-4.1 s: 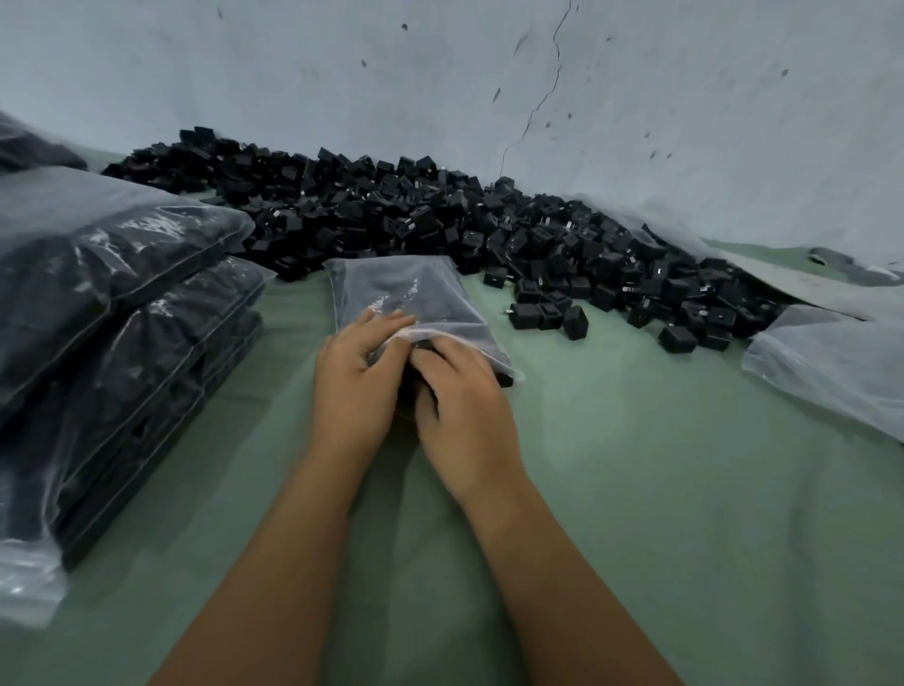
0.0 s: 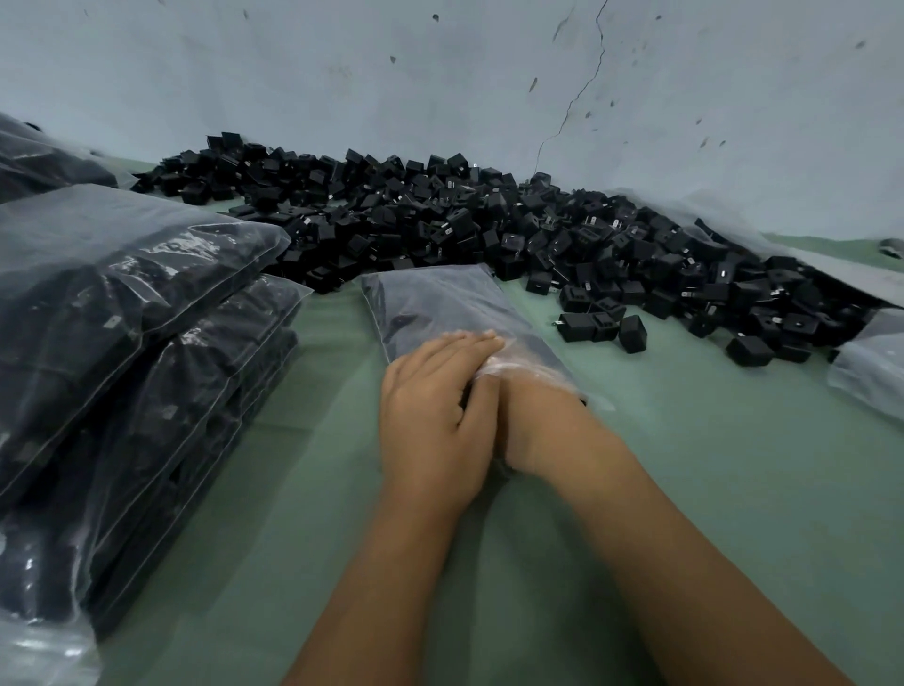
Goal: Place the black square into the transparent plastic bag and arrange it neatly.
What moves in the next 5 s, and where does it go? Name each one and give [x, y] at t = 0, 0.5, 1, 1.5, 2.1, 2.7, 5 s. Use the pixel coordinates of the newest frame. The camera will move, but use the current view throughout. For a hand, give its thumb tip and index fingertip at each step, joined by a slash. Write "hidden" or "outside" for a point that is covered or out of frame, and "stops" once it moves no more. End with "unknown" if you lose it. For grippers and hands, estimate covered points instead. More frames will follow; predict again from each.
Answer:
transparent plastic bag: [459, 339] [465, 353] [474, 356] [464, 344] [461, 347] [468, 342] [457, 342]
black square charger: [633, 334] [633, 334] [607, 349] [518, 415] [509, 389] [507, 385] hidden
left hand: [481, 370]/[501, 336] [465, 356]/[488, 342] [469, 359]/[500, 349] [459, 355]/[473, 332] [465, 369]/[475, 353] [456, 371]/[476, 350] [485, 368]/[496, 347]
right hand: [462, 397]/[450, 358] [627, 331]/[648, 287] [599, 368]/[614, 340] [488, 430]/[518, 398] [526, 402]/[526, 381] [493, 431]/[475, 376] [456, 378]/[440, 360]

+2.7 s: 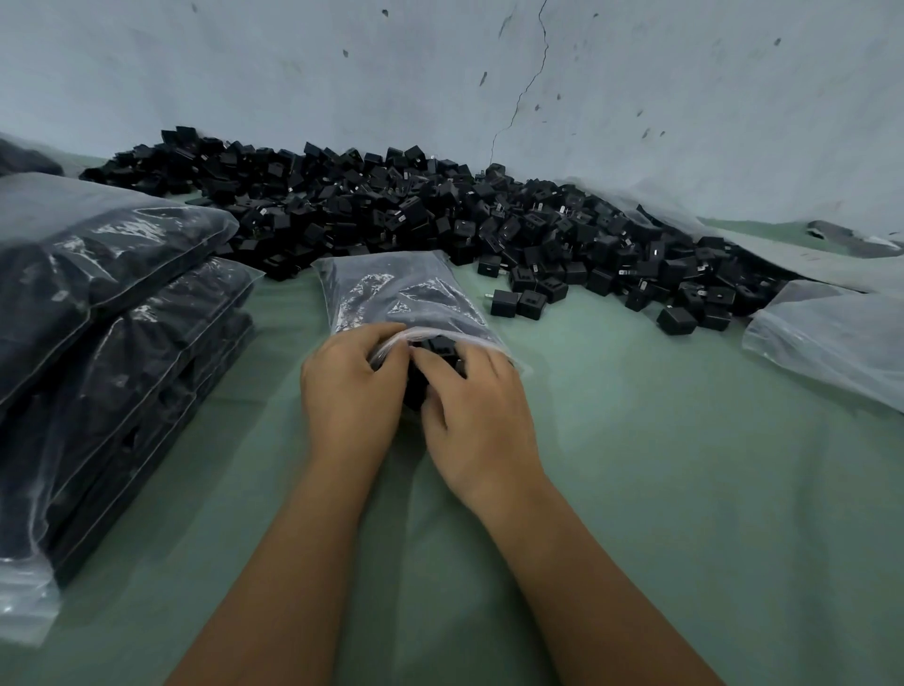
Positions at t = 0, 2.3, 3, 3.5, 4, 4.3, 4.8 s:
black square charger: [504, 303] [504, 303] [504, 303] [516, 315] [560, 346] [550, 359] [568, 363]
left hand: [396, 340]/[415, 321] [418, 334]/[433, 317] [404, 331]/[418, 351] [407, 333]/[421, 353] [411, 338]/[421, 362] [409, 337]/[421, 358] [410, 335]/[424, 348]
right hand: [433, 393]/[416, 346] [403, 350]/[389, 336] [524, 271]/[544, 253] [512, 296]/[507, 296] [562, 353]/[562, 329] [555, 363]/[553, 335] [570, 368]/[567, 334]

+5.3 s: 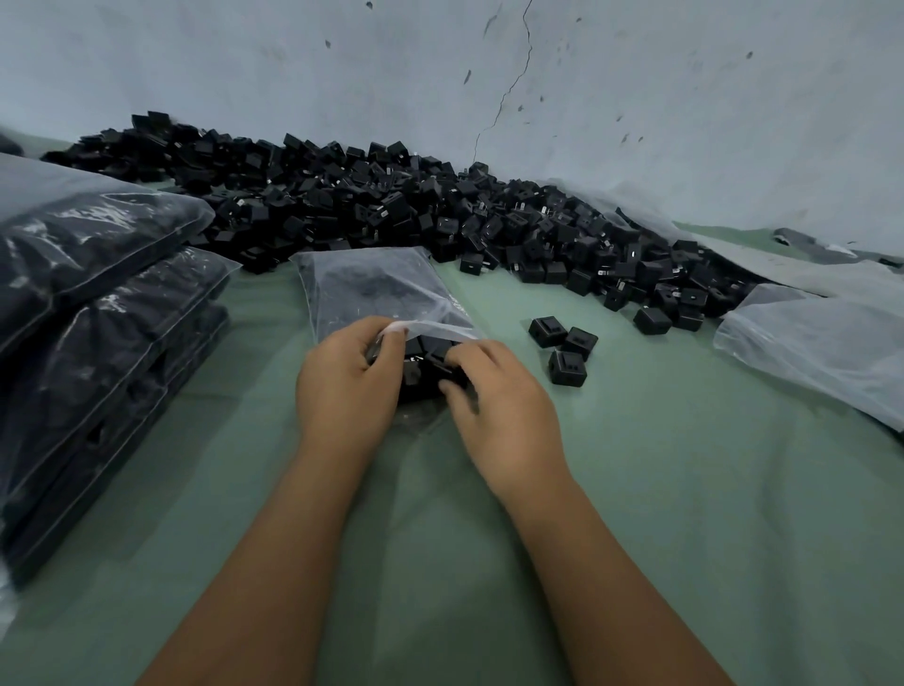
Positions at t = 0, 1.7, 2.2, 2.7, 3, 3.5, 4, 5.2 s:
transparent plastic bag: [387, 318] [372, 302] [371, 300] [392, 314] [394, 313] [398, 306] [398, 313] [395, 317]
black square charger: [547, 331] [547, 331] [547, 331] [537, 327] [530, 324] [478, 305] [478, 305] hidden
black square charger: [579, 342] [579, 342] [579, 342] [563, 333] [552, 328] [501, 338] stops
black square charger: [568, 368] [568, 368] [568, 368] [568, 368] [568, 368] [568, 368] [568, 368] [495, 342]
bunch of black chargers: hidden hidden [654, 310] [654, 310] [654, 310] [634, 293] [584, 294] [492, 289]
left hand: [390, 322]/[409, 329] [395, 323]/[410, 315] [395, 323]/[410, 316] [386, 313]/[408, 310] [391, 319]/[409, 319] [395, 324]/[415, 329] [397, 324]/[413, 334] [396, 320]/[406, 313]

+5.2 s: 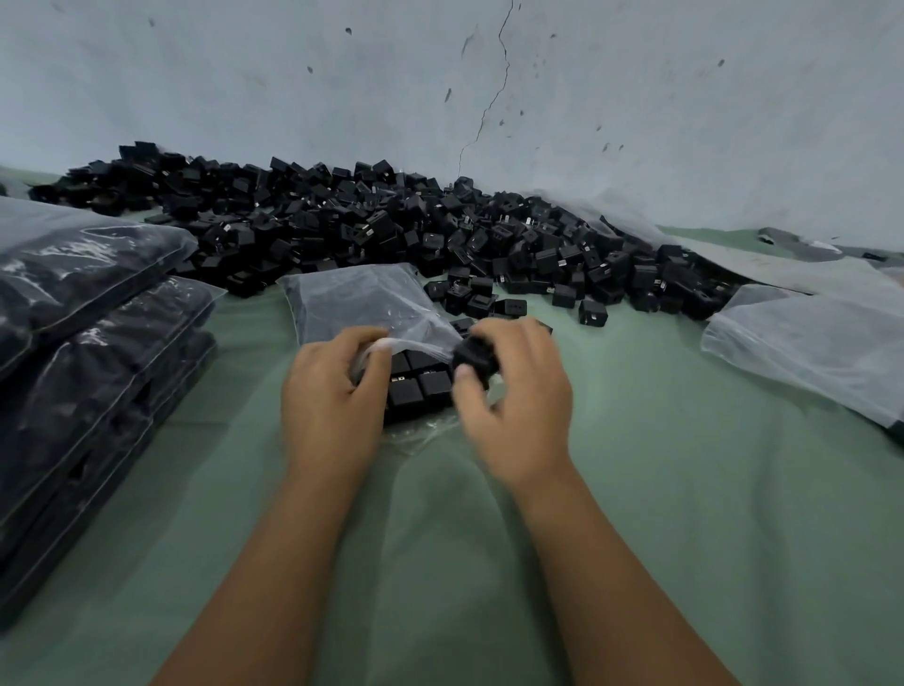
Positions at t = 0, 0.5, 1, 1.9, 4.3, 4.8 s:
black square charger: [488, 351] [488, 351] [488, 351] [488, 351] hidden [499, 366]
black square charger: [476, 358] [418, 359] [412, 357] hidden hidden hidden
left hand: [378, 340]/[390, 332] [376, 337]/[397, 347] [373, 335]/[390, 339] [382, 346]/[395, 352] [369, 330]/[387, 335] [358, 330]/[374, 329]
right hand: [463, 362]/[470, 330] [407, 383]/[386, 348] [403, 376]/[385, 378] [383, 392]/[384, 357] [442, 350]/[429, 339] [489, 369]/[476, 345]

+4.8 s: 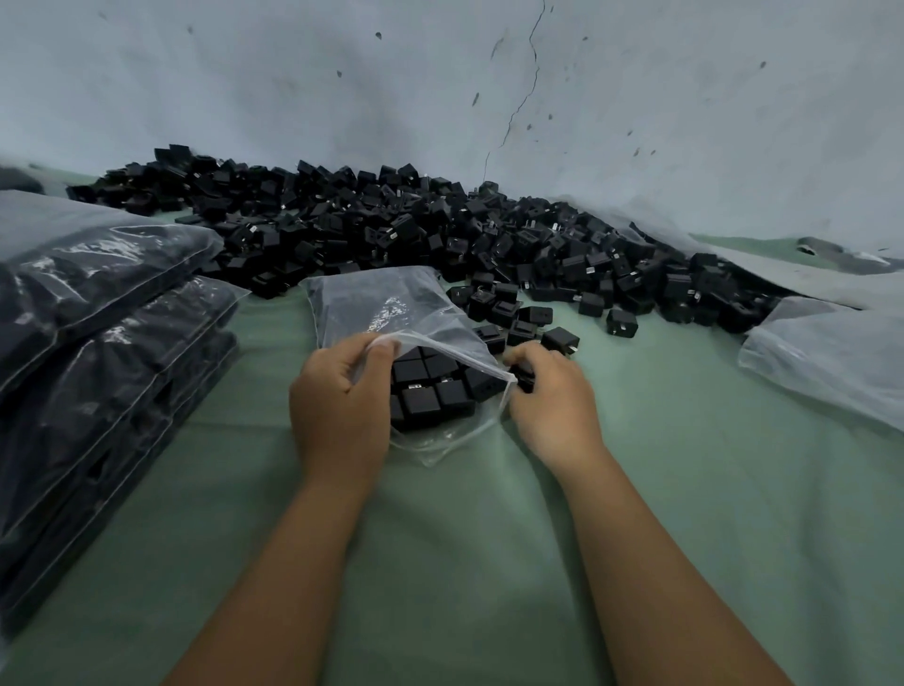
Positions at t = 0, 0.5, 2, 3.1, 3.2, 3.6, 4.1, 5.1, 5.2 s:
transparent plastic bag: [401, 344] [402, 345] [396, 331] [384, 328] [384, 330] [386, 328] [400, 339] stops
black square charger: [524, 376] [534, 371] [422, 362] hidden hidden hidden hidden hidden hidden
black square charger: [559, 341] [559, 341] [559, 341] [559, 341] [559, 341] [559, 341] [559, 341] [562, 317] [585, 292]
left hand: [380, 335]/[396, 334] [380, 338]/[396, 355] [381, 337]/[397, 354] [395, 348]/[413, 349] [396, 349]/[411, 351] [384, 339]/[403, 342] [388, 337]/[407, 342] [387, 340]/[409, 351] [388, 340]/[409, 356]
right hand: [513, 379]/[499, 354] [527, 373]/[522, 346] [411, 393]/[412, 378] [394, 367]/[384, 362] [380, 372]/[371, 367] [382, 388]/[358, 377] [555, 350]/[563, 307] [546, 337]/[532, 329] [541, 331]/[543, 319]

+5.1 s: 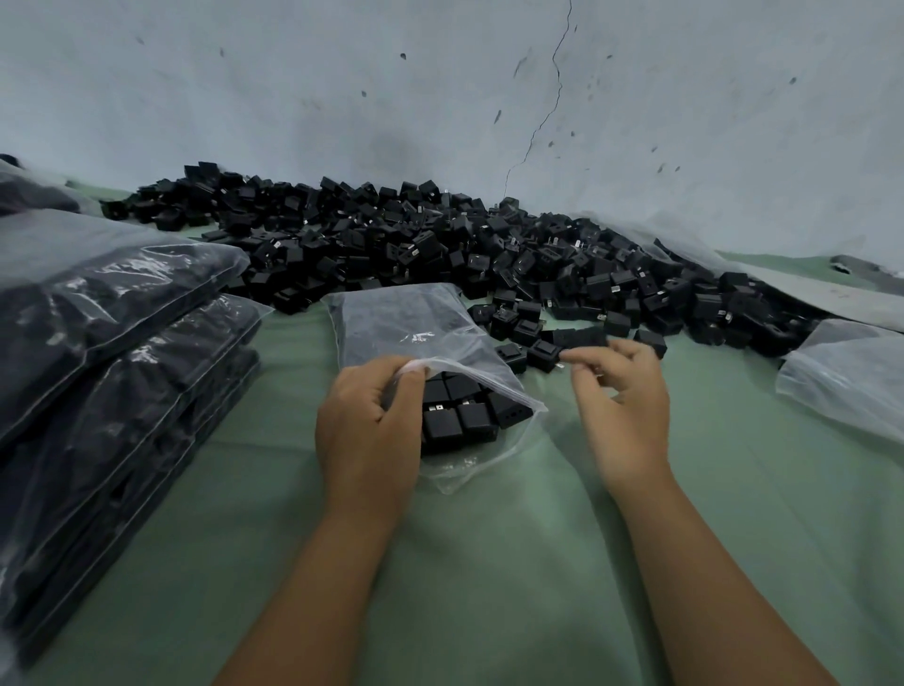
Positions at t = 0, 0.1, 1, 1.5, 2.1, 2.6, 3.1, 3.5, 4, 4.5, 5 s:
transparent plastic bag: [427, 365] [425, 365] [411, 352] [414, 355] [415, 345] [410, 347] [417, 361] stops
black square charger: [590, 339] [617, 315] [453, 384] [457, 388] hidden hidden hidden hidden hidden hidden hidden
black square charger: [544, 355] [544, 355] [544, 355] [544, 355] [544, 355] [544, 355] [544, 355] [544, 355] [536, 354] [533, 354] [503, 353]
left hand: [411, 363]/[434, 375] [412, 363]/[433, 380] [409, 360]/[432, 372] [405, 360]/[427, 362] [423, 367]/[435, 357] [412, 363]/[428, 353] [407, 357]/[431, 360] [406, 359]/[430, 362] [410, 358]/[434, 362] [411, 362]/[431, 359] [402, 351]/[423, 356]
right hand: [574, 360]/[560, 352] [570, 355]/[572, 343] [452, 416]/[435, 387] [462, 430]/[448, 437] [414, 398]/[398, 379] [404, 397]/[396, 389] [583, 343]/[564, 328] [571, 366]/[557, 349] [557, 365]/[543, 352] [561, 360]/[538, 368] [546, 397]/[530, 360]

